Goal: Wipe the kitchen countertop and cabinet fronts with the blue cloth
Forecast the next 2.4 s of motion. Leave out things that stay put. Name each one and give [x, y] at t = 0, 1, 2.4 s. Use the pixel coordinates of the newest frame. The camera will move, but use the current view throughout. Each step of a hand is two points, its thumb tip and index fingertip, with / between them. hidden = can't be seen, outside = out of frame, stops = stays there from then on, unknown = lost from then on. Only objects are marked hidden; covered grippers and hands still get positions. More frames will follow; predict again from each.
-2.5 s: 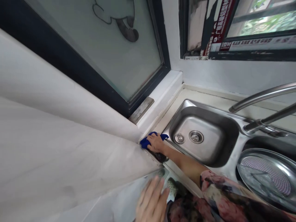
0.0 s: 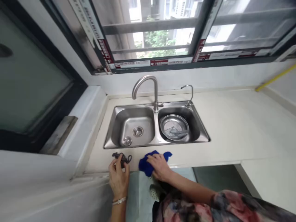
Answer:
blue cloth: [151, 162] [128, 151] [223, 111]
steel wool scrubber: [122, 159] [117, 177] [164, 92]
left hand: [123, 162]/[120, 156] [120, 177]/[113, 173] [168, 92]/[165, 89]
right hand: [153, 172]/[146, 161] [127, 159]/[125, 149] [218, 111]/[223, 107]

